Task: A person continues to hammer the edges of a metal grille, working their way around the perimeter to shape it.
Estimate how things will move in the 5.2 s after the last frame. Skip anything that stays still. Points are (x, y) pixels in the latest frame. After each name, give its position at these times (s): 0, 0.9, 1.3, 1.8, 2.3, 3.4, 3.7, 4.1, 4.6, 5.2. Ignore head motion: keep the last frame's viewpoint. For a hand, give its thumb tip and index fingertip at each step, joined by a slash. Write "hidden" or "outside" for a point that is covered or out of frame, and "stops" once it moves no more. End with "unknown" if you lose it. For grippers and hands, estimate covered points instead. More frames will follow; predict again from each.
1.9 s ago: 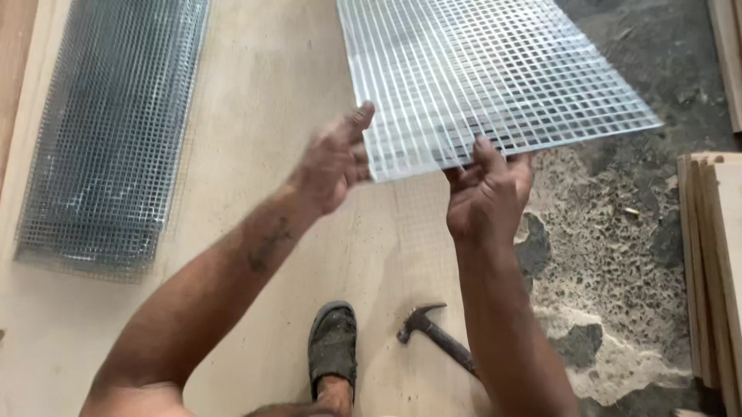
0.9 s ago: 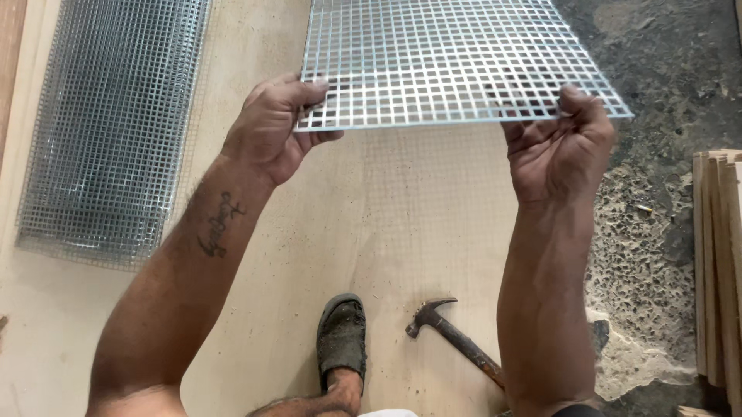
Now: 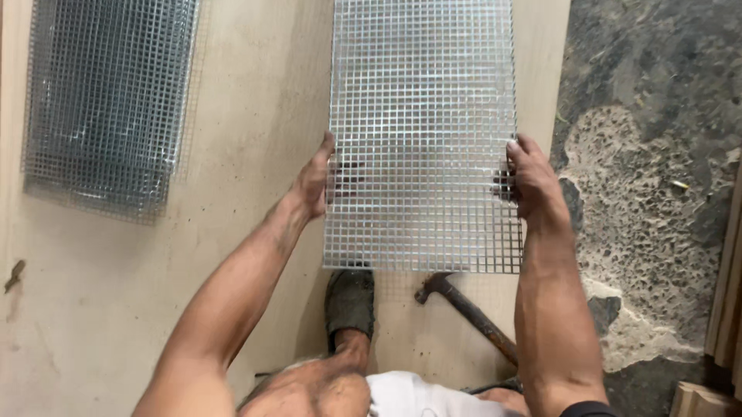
metal grille sheet: (422, 110) (420, 129) (434, 129) (480, 111) outside (546, 35) (547, 20) outside outside hidden
left hand: (330, 134)/(356, 150) (329, 110)/(340, 112) (310, 96)/(347, 99) (324, 94)/(358, 98) outside outside outside outside outside unknown
right hand: (516, 151)/(521, 143) (521, 123)/(512, 122) (562, 86)/(545, 72) (646, 78)/(640, 56) outside outside outside outside unknown

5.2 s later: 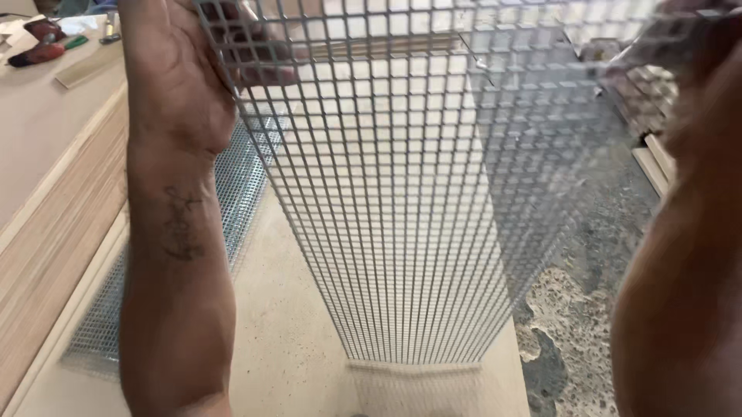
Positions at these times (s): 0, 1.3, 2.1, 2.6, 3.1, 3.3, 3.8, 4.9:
metal grille sheet: (417, 185) (431, 200) (462, 164) (425, 275) (424, 305) (426, 311) (419, 318) (420, 317)
claw hammer: outside outside outside outside (451, 411) (443, 395) (416, 304) (412, 277)
left hand: outside outside/(224, 5) (244, 165)/(281, 118) (376, 299)/(378, 294) (389, 322)/(378, 315) (392, 328)/(376, 315) (385, 331)/(366, 318) (386, 334)/(365, 323)
right hand: (663, 22)/(644, 47) (739, 59)/(740, 70) (642, 147)/(650, 131) (528, 301)/(518, 295) outside outside (459, 377)/(463, 361) (450, 337)/(460, 336)

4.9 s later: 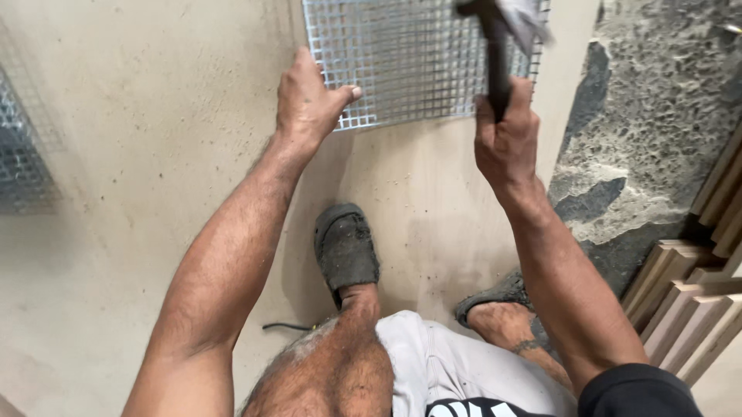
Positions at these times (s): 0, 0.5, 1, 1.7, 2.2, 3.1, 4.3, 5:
metal grille sheet: (423, 56) (420, 42) (429, 16) (446, 51) (443, 44) outside (465, 12) (489, 28)
claw hammer: (500, 64) (506, 1) outside (443, 147) (435, 75) outside (436, 113) (537, 170)
left hand: (361, 96)/(319, 76) (362, 102)/(321, 81) (361, 97)/(328, 83) (366, 95)/(340, 86) (367, 98)/(342, 93) (370, 111)/(345, 114) (399, 131)/(383, 124) (378, 71)/(359, 37)
right hand: (480, 102)/(499, 98) (489, 41)/(500, 40) (504, 4)/(517, 4) (449, 177)/(460, 160) (449, 104)/(463, 105) outside (456, 120)/(460, 126) (507, 209)/(515, 207)

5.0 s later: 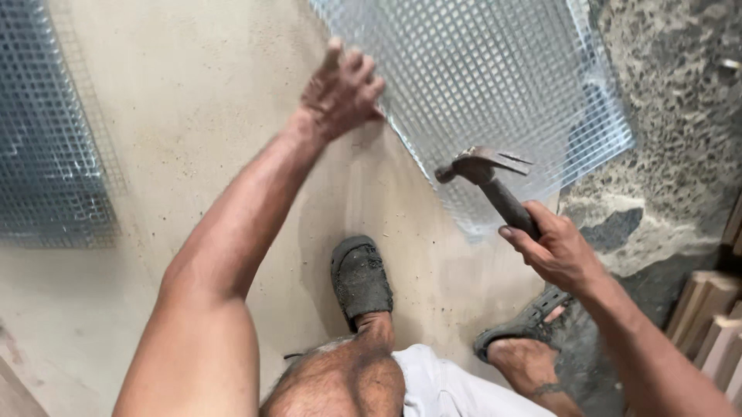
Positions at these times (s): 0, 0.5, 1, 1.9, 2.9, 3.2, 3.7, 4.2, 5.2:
metal grille sheet: (481, 81) (446, 85) (392, 90) (366, 108) (380, 133) (380, 144) (232, 217) (238, 159) (245, 97)
claw hammer: (504, 203) (504, 284) (556, 196) (539, 124) (536, 127) (534, 112) (467, 150) (473, 167) (483, 193)
right hand: (507, 239)/(515, 238) (509, 315)/(513, 306) (553, 231)/(563, 222) (533, 158)/(539, 149) (521, 156)/(535, 144) (526, 153)/(537, 140) (465, 177)/(472, 159) (433, 208)/(444, 217) (488, 214)/(505, 189)

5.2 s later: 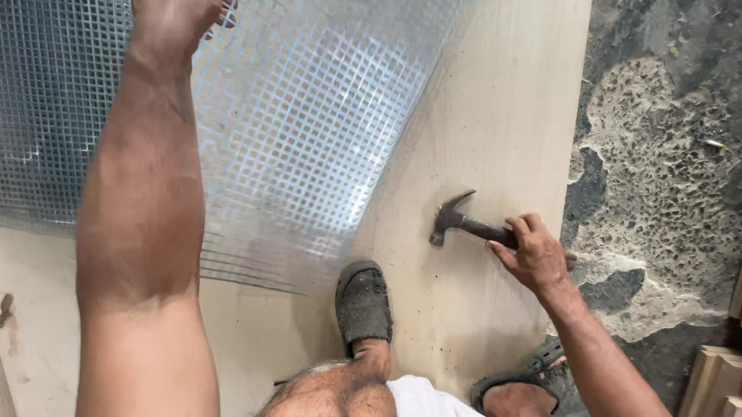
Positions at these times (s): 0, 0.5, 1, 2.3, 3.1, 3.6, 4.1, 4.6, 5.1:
metal grille sheet: (290, 122) (400, 115) (470, 133) (464, 141) (467, 146) (460, 146) (466, 149) (477, 146) (476, 136)
claw hammer: (487, 232) (552, 206) (587, 75) (547, 146) (537, 188) (542, 194) (534, 190) (467, 179) (465, 114)
left hand: (218, 14)/(222, 27) (335, 87)/(340, 80) (412, 162)/(394, 156) (401, 141)/(386, 132) (403, 116)/(389, 108) (391, 140)/(384, 132) (395, 133)/(388, 125) (398, 137)/(384, 130) (397, 146)/(387, 145)
right hand: (491, 252)/(508, 230) (565, 246)/(568, 241) (564, 118)/(570, 114) (530, 183)/(539, 190) (528, 222)/(535, 228) (523, 228)/(533, 232) (522, 227)/(532, 234) (468, 206)/(476, 210) (460, 148)/(470, 153)

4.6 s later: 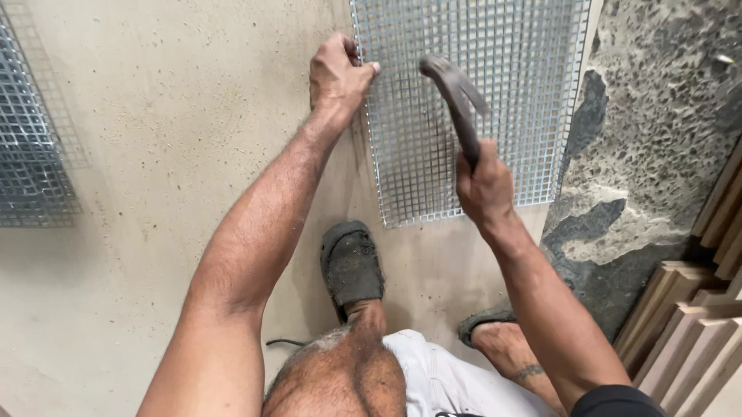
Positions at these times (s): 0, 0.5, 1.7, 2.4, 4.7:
metal grille sheet: (475, 81) (475, 69) (452, 22) outside hidden
claw hammer: (464, 125) (468, 41) outside outside (528, 318)
left hand: (376, 72)/(358, 65) (377, 85)/(364, 84) (366, 76)/(382, 64) (384, 93)/(372, 94) unknown
right hand: (464, 159)/(473, 162) (459, 89)/(471, 94) outside outside unknown

